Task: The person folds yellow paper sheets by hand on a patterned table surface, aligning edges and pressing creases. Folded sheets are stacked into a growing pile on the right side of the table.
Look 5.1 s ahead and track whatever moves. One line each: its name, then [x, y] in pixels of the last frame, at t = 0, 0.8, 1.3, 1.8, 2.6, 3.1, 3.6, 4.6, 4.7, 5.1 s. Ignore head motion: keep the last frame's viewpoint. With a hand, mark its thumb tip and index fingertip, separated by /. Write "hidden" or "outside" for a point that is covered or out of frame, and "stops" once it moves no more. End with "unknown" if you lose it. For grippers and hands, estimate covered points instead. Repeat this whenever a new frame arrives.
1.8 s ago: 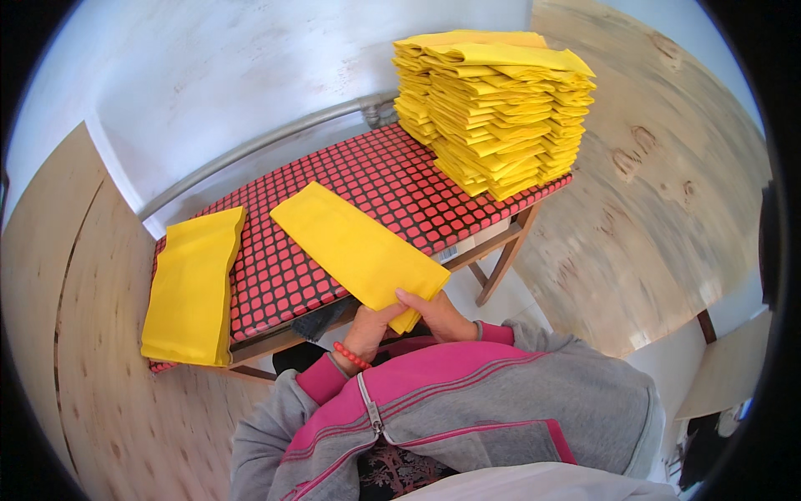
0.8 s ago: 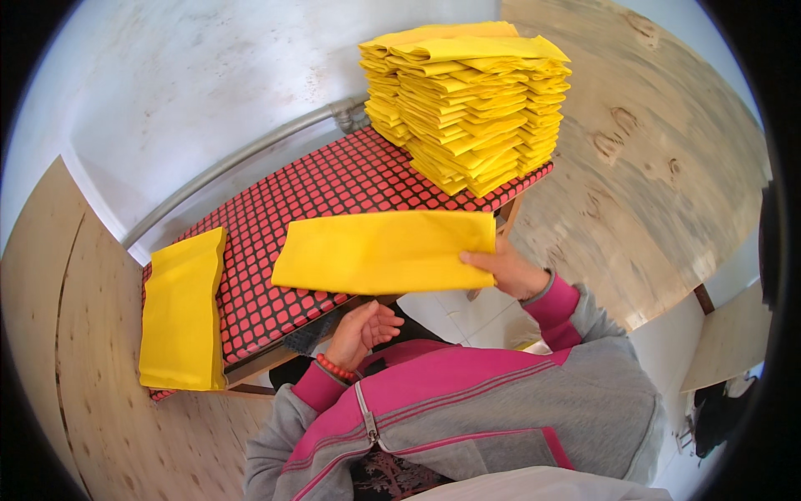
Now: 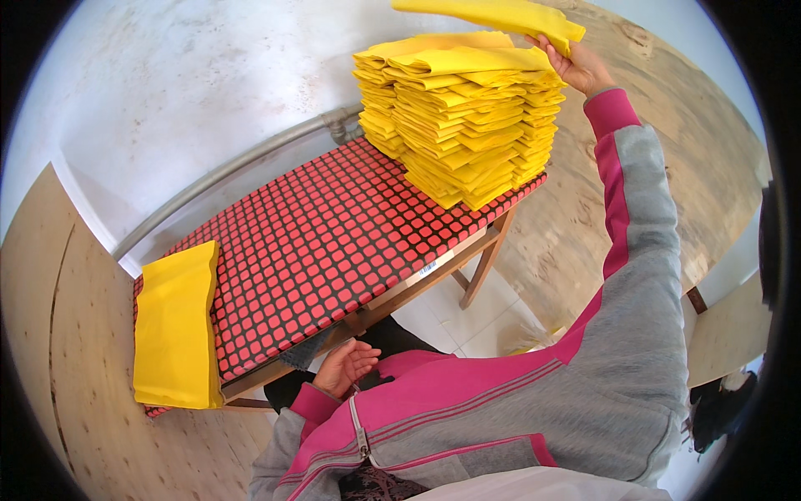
folded yellow paper bundle: [491, 14] [498, 42] [489, 41] [480, 41] [472, 40] hidden hidden hidden hidden hidden
right hand: [553, 32]/[538, 27] [564, 43]/[558, 60] [524, 35]/[519, 34] [504, 47]/[503, 47] [458, 5]/[458, 8] [416, 337]/[421, 337] [321, 350]/[318, 344] [322, 351]/[314, 344] [328, 363]/[321, 357] [215, 390]/[202, 387]

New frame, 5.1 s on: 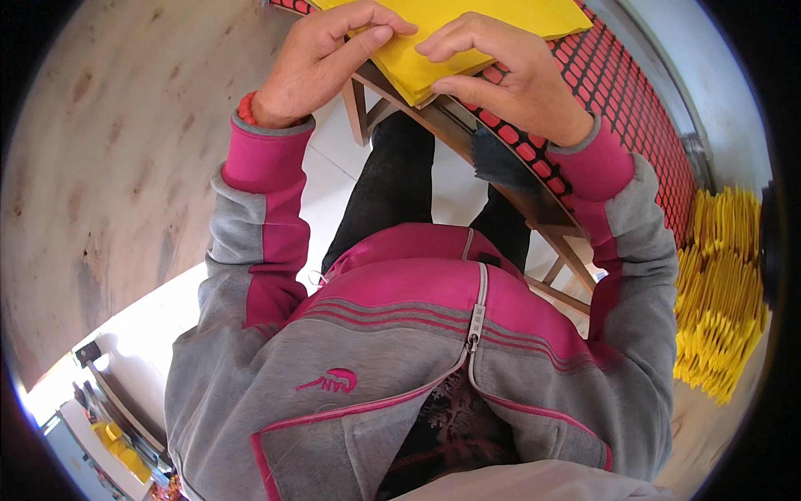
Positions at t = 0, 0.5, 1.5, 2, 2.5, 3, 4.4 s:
flat yellow paper sheets: [453, 18] [453, 22] [433, 19] [434, 17] [438, 16] [432, 16] [439, 13]
left hand: [378, 34]/[401, 33] [375, 43]/[393, 41] [384, 73]/[391, 61] [386, 51]/[383, 50] [388, 59]/[389, 52] [392, 51]/[397, 49] [383, 52]/[386, 49]
right hand: [444, 88]/[443, 64] [441, 82]/[433, 64] [440, 72]/[439, 61] [441, 73]/[439, 60] [440, 69]/[443, 61] [439, 80]/[435, 65] [439, 64]/[440, 53]

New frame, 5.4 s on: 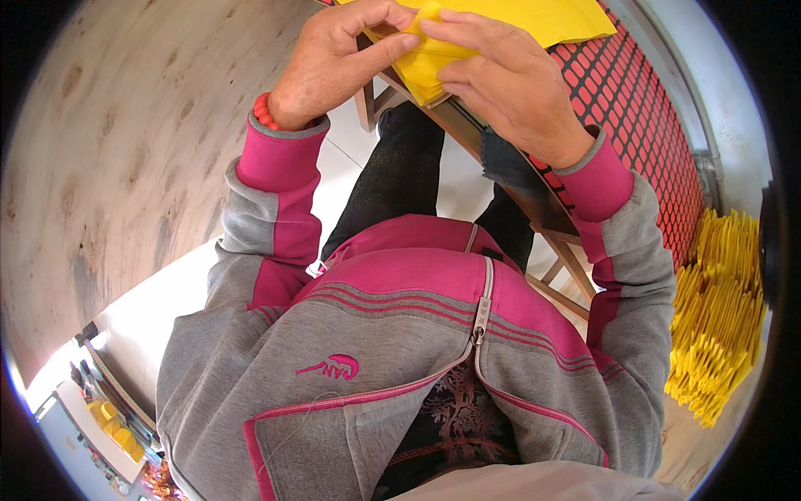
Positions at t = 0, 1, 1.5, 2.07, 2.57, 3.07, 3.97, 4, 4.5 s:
flat yellow paper sheets: [461, 10] [462, 43] [472, 28] [473, 27] [454, 19] stops
left hand: [403, 44]/[402, 36] [401, 33]/[398, 33] [403, 17]/[392, 13] [399, 28]/[406, 29] [381, 37]/[408, 39] [401, 51]/[398, 47] [394, 42]/[397, 30] [393, 43]/[397, 30] [401, 49]/[394, 34]
right hand: [452, 77]/[457, 64] [487, 205]/[491, 188] [519, 184]/[519, 183] [492, 201]/[496, 187] [459, 81]/[462, 68] [456, 73]/[467, 52] [462, 65]/[472, 52] stops

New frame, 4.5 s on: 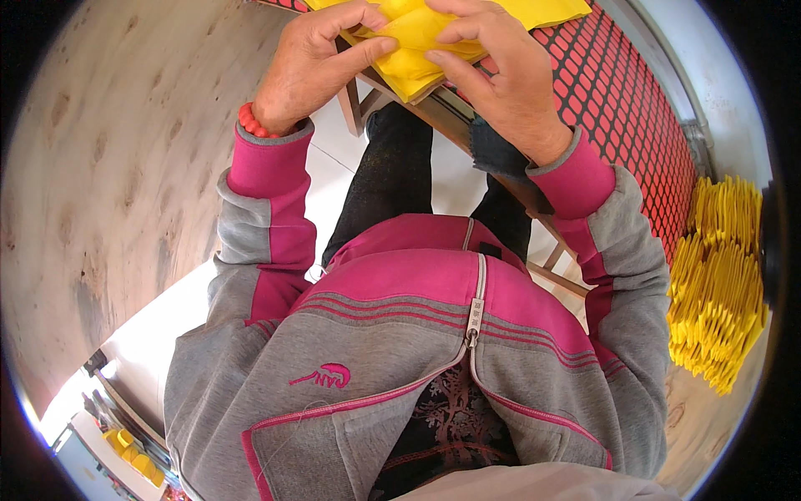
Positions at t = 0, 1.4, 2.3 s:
left hand: [380, 49]/[371, 36] [380, 30]/[374, 25] [373, 58]/[380, 38]
right hand: [438, 58]/[453, 43] [436, 77]/[437, 57] [435, 64]/[447, 55]

